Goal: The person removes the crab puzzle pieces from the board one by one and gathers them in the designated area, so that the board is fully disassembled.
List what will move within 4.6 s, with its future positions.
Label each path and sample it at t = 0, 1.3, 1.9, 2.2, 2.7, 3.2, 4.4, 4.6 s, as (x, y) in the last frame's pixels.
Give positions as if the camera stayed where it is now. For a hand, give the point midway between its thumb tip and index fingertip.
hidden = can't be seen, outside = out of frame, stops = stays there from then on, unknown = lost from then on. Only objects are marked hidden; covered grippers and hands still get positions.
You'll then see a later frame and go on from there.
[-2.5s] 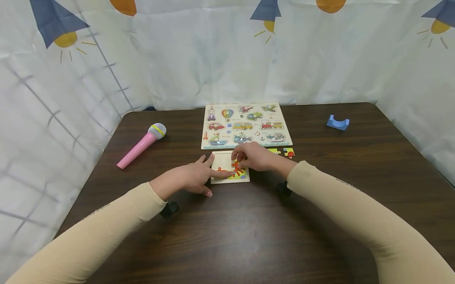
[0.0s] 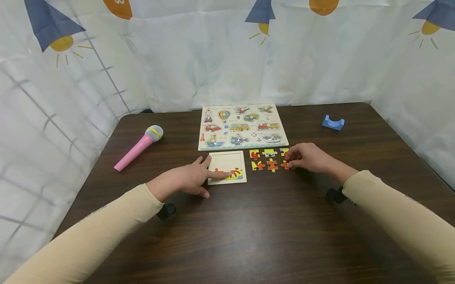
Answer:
yellow corner puzzle piece with red crab legs: (217, 170) (217, 170) (217, 170) (217, 170) (217, 170) (218, 173) (217, 170) (224, 164)
right hand: (282, 164) (251, 165) (230, 174) (230, 174) (230, 174) (221, 172) (207, 169) (218, 161)

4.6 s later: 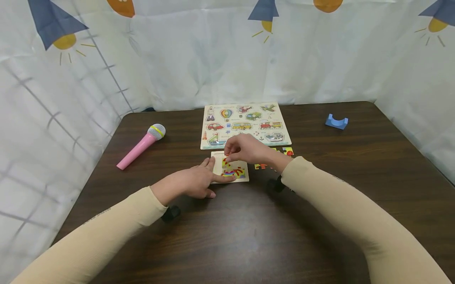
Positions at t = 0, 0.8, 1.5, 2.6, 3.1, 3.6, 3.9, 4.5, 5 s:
yellow corner puzzle piece with red crab legs: (227, 163) (265, 172) (263, 178) stops
right hand: (220, 160) (258, 170) (255, 176) (256, 177) (241, 170) (229, 173) (228, 173) (224, 173) (223, 171)

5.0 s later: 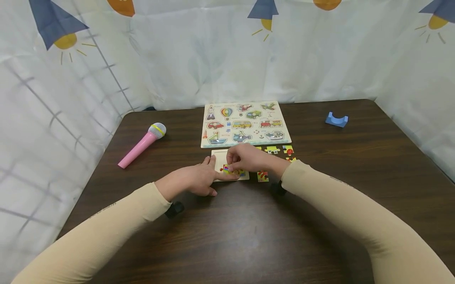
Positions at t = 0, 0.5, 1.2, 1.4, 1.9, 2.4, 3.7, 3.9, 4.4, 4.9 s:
rainbow-striped edge puzzle piece: (227, 168) (257, 161) (278, 175) stops
right hand: (223, 169) (253, 162) (275, 176) (275, 178) (274, 177) (274, 177) (249, 170) (237, 170) (233, 173) (233, 171)

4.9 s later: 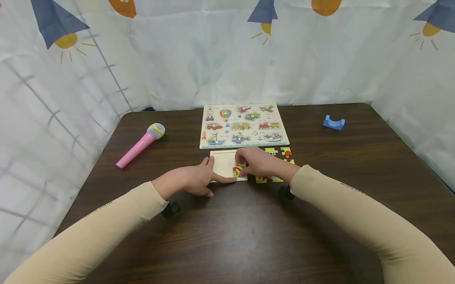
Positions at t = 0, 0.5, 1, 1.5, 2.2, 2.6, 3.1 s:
corner puzzle piece with crab legs and blue patch: (237, 170) (250, 163) (292, 166) (295, 177) stops
right hand: (232, 172) (245, 162) (287, 165) (289, 174) stops

